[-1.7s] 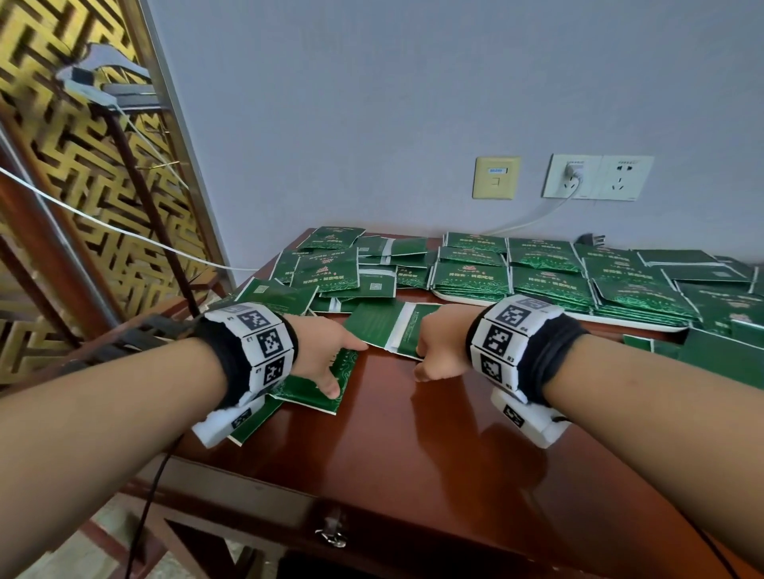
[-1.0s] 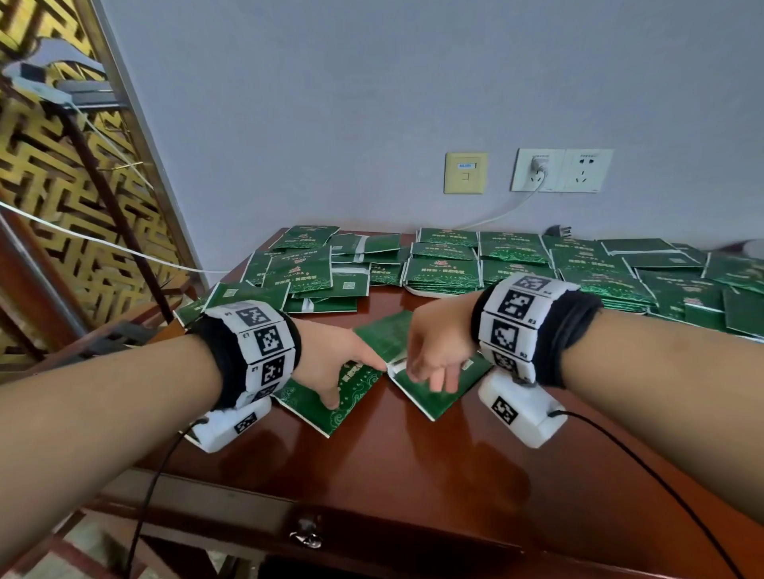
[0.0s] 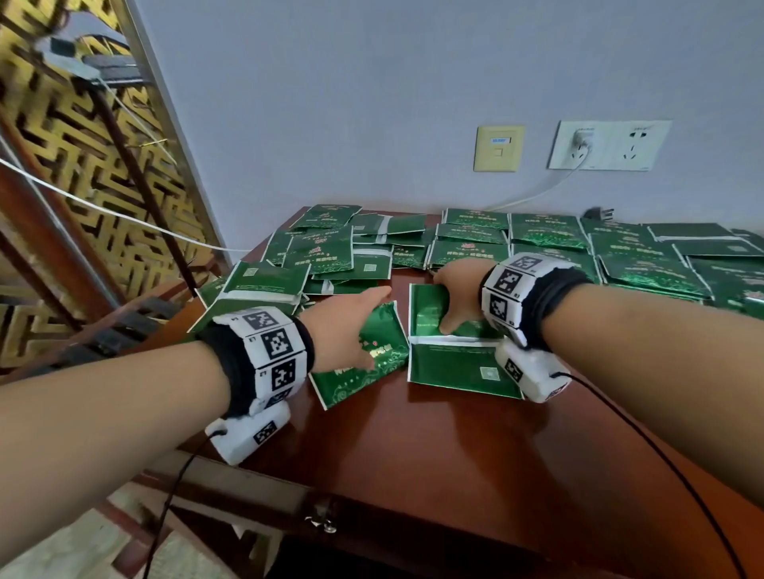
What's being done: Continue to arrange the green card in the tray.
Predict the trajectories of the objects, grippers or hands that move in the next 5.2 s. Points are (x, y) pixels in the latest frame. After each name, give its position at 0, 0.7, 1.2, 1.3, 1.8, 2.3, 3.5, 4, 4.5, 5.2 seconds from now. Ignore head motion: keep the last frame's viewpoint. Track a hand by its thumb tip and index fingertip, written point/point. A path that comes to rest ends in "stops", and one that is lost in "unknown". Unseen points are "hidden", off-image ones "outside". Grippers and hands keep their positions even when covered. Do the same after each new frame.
green card: (364, 356) (372, 333) (407, 318) (425, 302) (474, 248) (469, 264) (481, 262) (466, 249) stops
green card: (460, 340) (472, 346) (493, 332) (508, 319) (607, 256) (634, 215) (623, 223) stops
green card: hidden hidden hidden hidden hidden outside outside outside (754, 353) (687, 341)
left hand: (379, 366)/(389, 283) (385, 368)/(362, 308) (419, 366)/(415, 294) (430, 342)/(433, 277) (472, 281)/(492, 223) (501, 290)/(529, 220) (509, 280)/(544, 228) (686, 398)/(718, 354) (660, 426)/(703, 395) (673, 383)/(635, 368)
right hand: (438, 333)/(446, 305) (465, 378)/(463, 325) (495, 383)/(488, 308) (511, 369)/(505, 297) (604, 295)/(614, 230) (629, 242)/(641, 202) (670, 214)/(623, 207) (733, 318)/(689, 274) (691, 408)/(696, 347) (736, 354)/(675, 345)

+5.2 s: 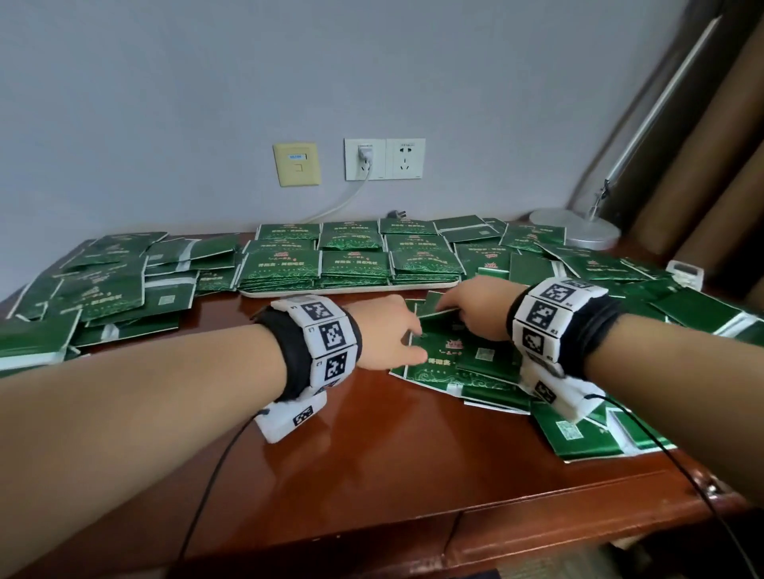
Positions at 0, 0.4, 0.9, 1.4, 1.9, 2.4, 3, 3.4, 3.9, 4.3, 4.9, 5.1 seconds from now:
green card: (439, 310) (358, 343) (333, 352) (332, 358) (322, 356) (325, 323) (422, 258) (427, 260) (432, 266) (419, 262) stops
green card: (507, 361) (507, 361) (515, 371) (518, 378) (449, 344) (422, 327) (477, 218) (452, 220) (404, 229) (395, 227) hidden hidden
left hand: (428, 347)/(410, 341) (319, 296)/(319, 296) (348, 382)/(335, 332) (341, 390)/(335, 333) (338, 395)/(324, 330) (330, 358)/(330, 302) (423, 284)/(413, 240) (433, 281)/(421, 244) (422, 271)/(432, 249) (395, 268)/(401, 242) (142, 306)/(150, 282) (41, 369)/(59, 334)
right hand: (466, 313)/(436, 315) (373, 328)/(357, 307) (440, 382)/(447, 317) (477, 363)/(482, 341) (443, 353)/(438, 320) (432, 359)/(424, 309) (475, 242)/(496, 206) (454, 239)/(464, 210) (419, 242)/(406, 211) (400, 243)/(389, 215) (240, 304)/(229, 271) (180, 330)/(150, 292)

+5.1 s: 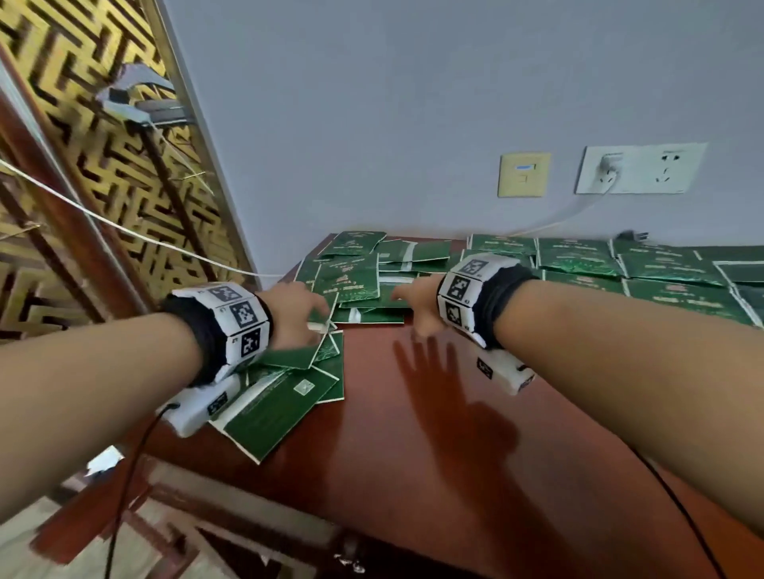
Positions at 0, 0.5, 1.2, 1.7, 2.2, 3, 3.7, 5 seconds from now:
green card: (265, 404) (265, 404) (269, 410) (270, 404) (380, 401) (487, 380) (491, 361) (575, 285)
green card: (292, 349) (288, 319) (289, 322) (287, 325) (297, 377) (395, 376) (408, 388) (493, 255)
left hand: (322, 338)/(331, 311) (296, 393)/(319, 348) (303, 382)/(322, 341) (311, 359)/(325, 342) (331, 335)/(344, 327) (391, 335)/(395, 312) (426, 363)/(394, 336) (489, 289)/(493, 234)
right hand: (416, 329)/(393, 289) (320, 395)/(323, 364) (310, 390)/(348, 378) (321, 379)/(335, 370) (439, 369)/(446, 365) (456, 345)/(477, 340) (478, 361)/(485, 321) (575, 328)/(567, 261)

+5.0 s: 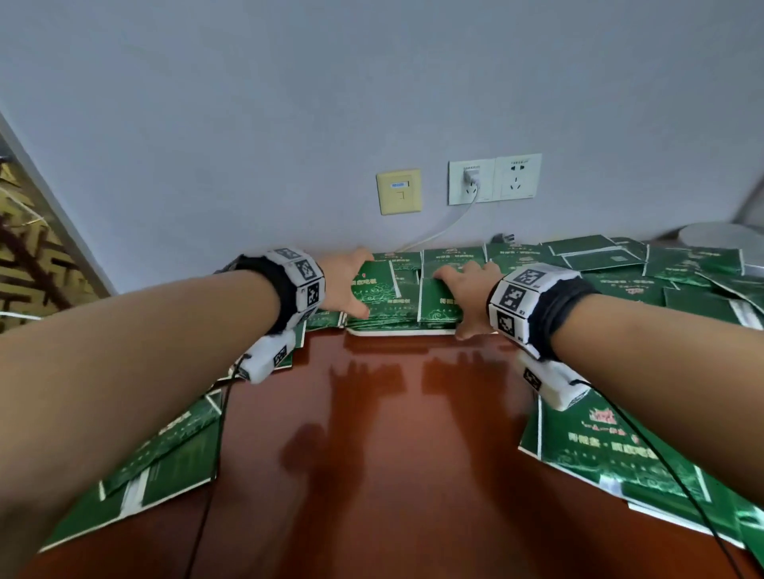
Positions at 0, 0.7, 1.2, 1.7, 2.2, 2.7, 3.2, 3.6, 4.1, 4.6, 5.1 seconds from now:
green card: (448, 301) (449, 301) (450, 302) (458, 299) (466, 297) stops
green card: (370, 282) (395, 270) (392, 269) (386, 273) stops
green card: hidden hidden hidden hidden (121, 413) (138, 422) (220, 418) (333, 403) (344, 389) (273, 365) (264, 364)
green card: hidden hidden hidden hidden (167, 436) (186, 441) (268, 441) (368, 420) (371, 416) (322, 412) (317, 414)
green card: (137, 489) (137, 489) (137, 489) (137, 489) (163, 472) (175, 483) (255, 490) (378, 460) (377, 456) (337, 456) (337, 456)
left hand: (370, 316)/(369, 259) (387, 289)/(399, 256) (392, 278)/(387, 260) (264, 350)/(277, 322) (132, 483)/(152, 420) (152, 490)/(172, 425) (239, 500)/(258, 428) (374, 466)/(371, 412) (366, 420)/(317, 358) (266, 374)/(263, 341) (243, 376)/(246, 363)
right hand: (453, 343)/(439, 277) (444, 321)/(428, 279) (449, 314)/(422, 278) (329, 378)/(304, 337) (178, 488)/(186, 458) (237, 482)/(202, 461) (331, 461)/(280, 462) (413, 425)/(400, 421) (383, 422)/(414, 385) (347, 427)/(390, 385) (351, 465)/(302, 369)

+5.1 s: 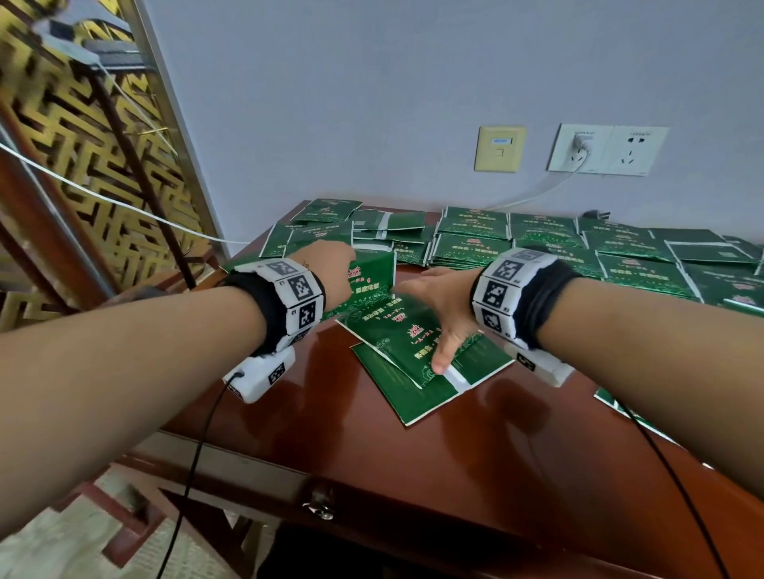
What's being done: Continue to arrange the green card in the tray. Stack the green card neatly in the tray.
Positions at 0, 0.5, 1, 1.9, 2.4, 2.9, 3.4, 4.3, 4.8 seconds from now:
green card: (362, 277) (343, 275) (369, 282) (416, 288) (480, 211) (481, 205) (482, 211) (476, 213) (476, 213)
green card: (403, 328) (414, 333) (468, 320) (489, 301) (565, 216) (545, 217) stops
green card: (439, 376) (439, 376) (439, 376) (439, 376) (439, 376) (439, 376) (439, 376) (439, 376) (404, 334)
left hand: (343, 283)/(345, 274) (323, 272)/(329, 271) (352, 258)/(359, 263) (416, 312)/(411, 261) (474, 234)/(476, 192) (479, 210)/(489, 185) (478, 215)/(491, 208) (365, 288)/(373, 277) (345, 311)/(366, 283)
right hand: (434, 373)/(393, 289) (390, 317)/(392, 309) (450, 292)/(457, 299) (492, 346)/(497, 283) (568, 249)/(569, 203) (547, 225)/(548, 197) (549, 220)/(536, 207) (442, 313)/(453, 287) (384, 345)/(402, 294)

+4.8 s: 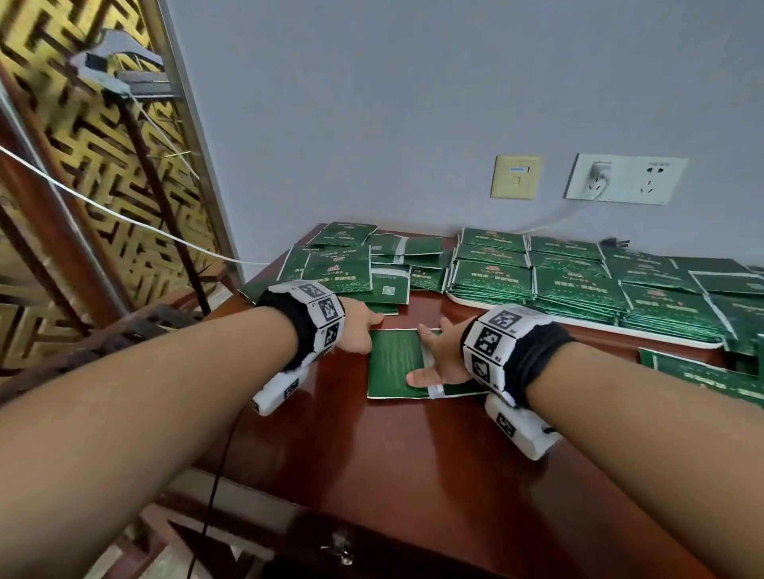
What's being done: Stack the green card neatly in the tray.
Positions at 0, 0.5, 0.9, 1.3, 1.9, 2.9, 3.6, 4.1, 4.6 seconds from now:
green card: (426, 364) (427, 362) (426, 362) (458, 381) (482, 380) (503, 354) (540, 338) (667, 300) (664, 301)
green card: (364, 310) (364, 313) (353, 318) (366, 338) (383, 354) (376, 346) (449, 321) (502, 273) (506, 277)
left hand: (365, 338)/(385, 309) (354, 353)/(369, 321) (344, 368)/(368, 330) (336, 405)/(372, 367) (370, 348)/(345, 318) (390, 374)/(347, 319) (444, 358)/(442, 295) (488, 296)/(501, 246) (509, 300)/(530, 264)
right hand: (405, 375)/(422, 321) (402, 376)/(423, 320) (402, 377)/(424, 321) (455, 419)/(428, 337) (483, 367)/(512, 348) (484, 386)/(494, 328) (526, 388)/(535, 319) (648, 339)/(649, 274) (650, 315)/(641, 263)

